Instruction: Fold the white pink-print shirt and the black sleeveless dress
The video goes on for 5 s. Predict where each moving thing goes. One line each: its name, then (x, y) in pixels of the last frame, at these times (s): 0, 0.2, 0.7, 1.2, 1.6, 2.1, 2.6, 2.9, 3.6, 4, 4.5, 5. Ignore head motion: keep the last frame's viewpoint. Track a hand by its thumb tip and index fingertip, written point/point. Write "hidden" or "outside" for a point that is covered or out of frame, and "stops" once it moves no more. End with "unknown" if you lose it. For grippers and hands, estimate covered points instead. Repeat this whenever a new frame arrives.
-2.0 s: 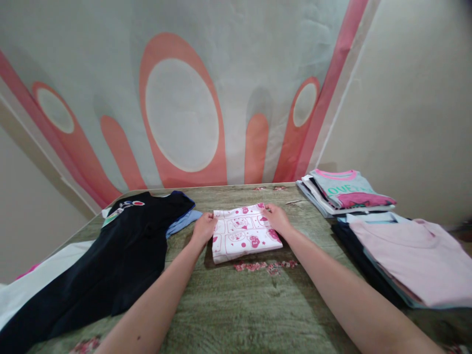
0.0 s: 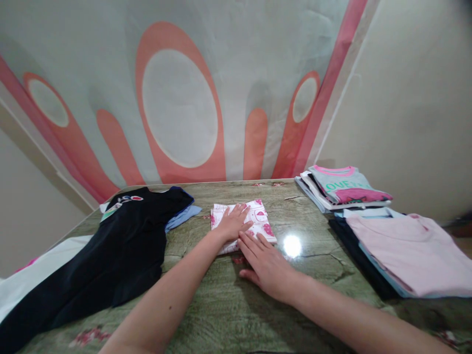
left hand: (251, 223)/(250, 209) (252, 223)/(251, 210) (243, 218)/(241, 204) (218, 205)/(216, 208) (215, 204)/(212, 209) (218, 205)/(222, 202) (235, 215)/(237, 206) (235, 215)/(237, 206) (235, 215)/(237, 206) (244, 220)/(245, 208) (226, 209)/(224, 208) (216, 217)/(210, 223)
right hand: (243, 271)/(238, 243) (241, 293)/(238, 251) (249, 249)/(250, 226) (260, 201)/(260, 198) (258, 200)/(255, 200) (262, 198)/(260, 199) (257, 209)/(262, 213) (257, 209)/(259, 211) (259, 212)/(262, 213) stops

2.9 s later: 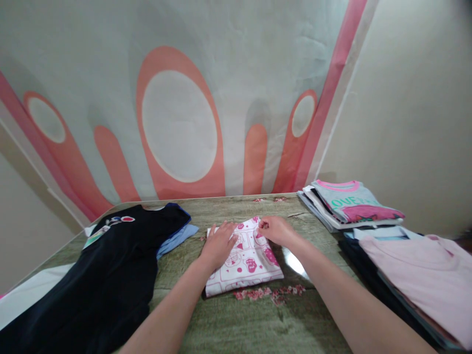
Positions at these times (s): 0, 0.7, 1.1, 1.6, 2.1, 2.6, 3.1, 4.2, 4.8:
left hand: (236, 237)/(239, 226) (236, 238)/(238, 226) (247, 243)/(247, 229) (226, 231)/(224, 229) (216, 240)/(209, 247) (214, 236)/(209, 243) (215, 235)/(212, 239) (211, 231)/(212, 232) (238, 240)/(242, 226)
right hand: (261, 231)/(263, 232) (263, 233)/(266, 235) (263, 233)/(267, 236) (263, 234)/(267, 237) (262, 236)/(269, 237) (262, 233)/(270, 238) (265, 226)/(268, 231) (265, 229)/(267, 230) (266, 224)/(260, 220)

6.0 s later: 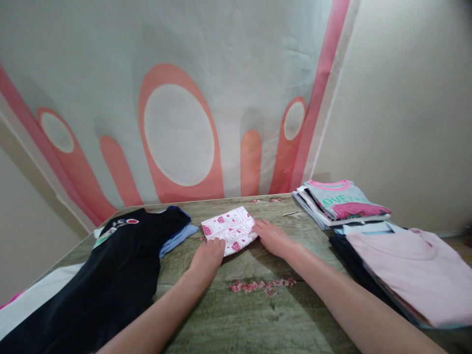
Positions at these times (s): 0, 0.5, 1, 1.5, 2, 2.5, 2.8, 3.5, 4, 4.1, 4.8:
white shirt with pink print: (230, 231) (241, 269) (247, 287) (250, 288) (251, 288) (250, 288) (251, 288) (251, 287) (251, 288) (250, 289) (249, 279)
left hand: (215, 253)/(222, 249) (206, 244)/(212, 232) (222, 248)/(221, 247) (225, 250)/(221, 250) (224, 248)/(223, 252) (222, 245)/(221, 248) (223, 242)/(223, 247) (221, 247)/(218, 250) (220, 257)/(216, 252) (220, 257)/(218, 251) (223, 243)/(224, 244)
right hand: (263, 235)/(254, 234) (277, 235)/(269, 226) (269, 245)/(268, 242) (262, 246)/(261, 243) (261, 244)/(260, 242) (262, 241)/(260, 242) (262, 239)/(260, 242) (265, 244)/(261, 241) (267, 247)/(266, 241) (267, 247)/(266, 241) (263, 236)/(265, 236)

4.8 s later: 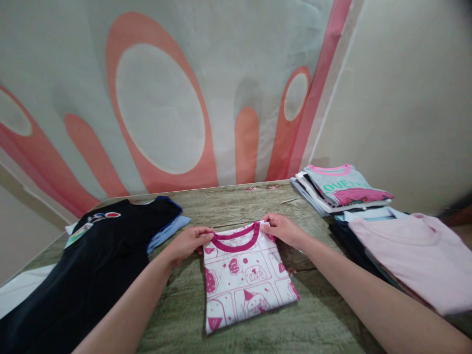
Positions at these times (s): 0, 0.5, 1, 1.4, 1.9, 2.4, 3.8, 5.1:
white shirt with pink print: (246, 274) (245, 271) (245, 269) (245, 268) (245, 268) (245, 268) (248, 259) (248, 259)
left hand: (216, 237)/(217, 237) (217, 234)/(216, 234) (215, 229)/(214, 235) (214, 229)/(214, 233) (214, 229)/(214, 234) (214, 230)/(215, 234) (248, 265)/(248, 245) (241, 250)/(241, 239)
right hand: (260, 227)/(262, 227) (261, 223)/(260, 224) (262, 221)/(262, 225) (262, 221)/(262, 225) (262, 221)/(262, 225) (262, 221)/(262, 225) (251, 245)/(241, 234) (243, 215)/(238, 215)

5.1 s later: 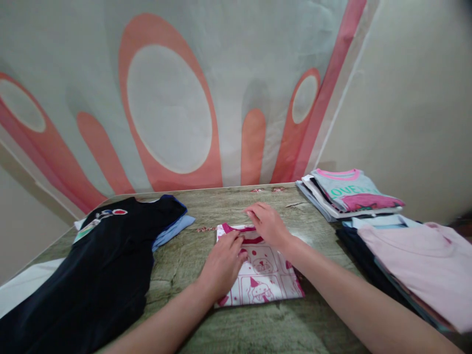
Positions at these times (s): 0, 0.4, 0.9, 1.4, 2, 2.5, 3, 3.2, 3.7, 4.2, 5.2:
left hand: (246, 252)/(247, 240) (247, 255)/(245, 237) (251, 252)/(248, 233) (247, 250)/(244, 233) (247, 251)/(249, 232) (247, 252)/(248, 231) (246, 243)/(248, 234) (246, 242)/(248, 234) (246, 242)/(245, 237) (245, 244)/(245, 240) (238, 236)/(237, 241)
right hand: (249, 216)/(244, 216) (253, 262)/(246, 237) (254, 255)/(250, 233) (258, 251)/(254, 230) (261, 246)/(258, 229) (263, 246)/(255, 232) (265, 240)/(257, 234) (262, 241)/(253, 236) (263, 241)/(255, 237) (264, 242)/(255, 235) (268, 235)/(262, 237)

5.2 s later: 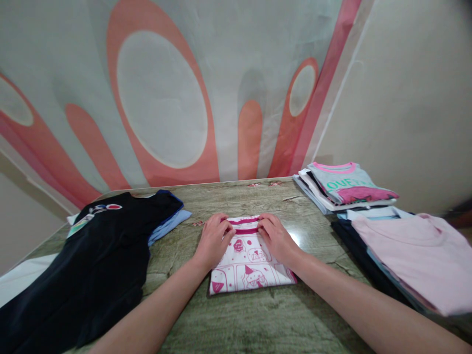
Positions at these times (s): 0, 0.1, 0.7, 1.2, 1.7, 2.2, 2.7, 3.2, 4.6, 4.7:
white shirt with pink print: (248, 253) (248, 253) (248, 253) (248, 253) (248, 253) (248, 253) (248, 253) (248, 253) (228, 249) (227, 249)
left hand: (233, 230)/(232, 235) (233, 230)/(232, 234) (225, 227)/(227, 224) (232, 233)/(235, 234) (231, 234)/(236, 231) (245, 247)/(250, 233) (248, 248)/(251, 233) (250, 249)/(252, 232) (250, 254)/(250, 236) (250, 255)/(250, 236)
right hand: (263, 229)/(257, 231) (263, 229)/(258, 231) (266, 228)/(260, 226) (264, 235)/(259, 233) (265, 235)/(256, 229) (265, 238)/(255, 231) (266, 237)/(259, 226) (266, 238)/(257, 228) (262, 241)/(255, 229) (262, 240)/(255, 227)

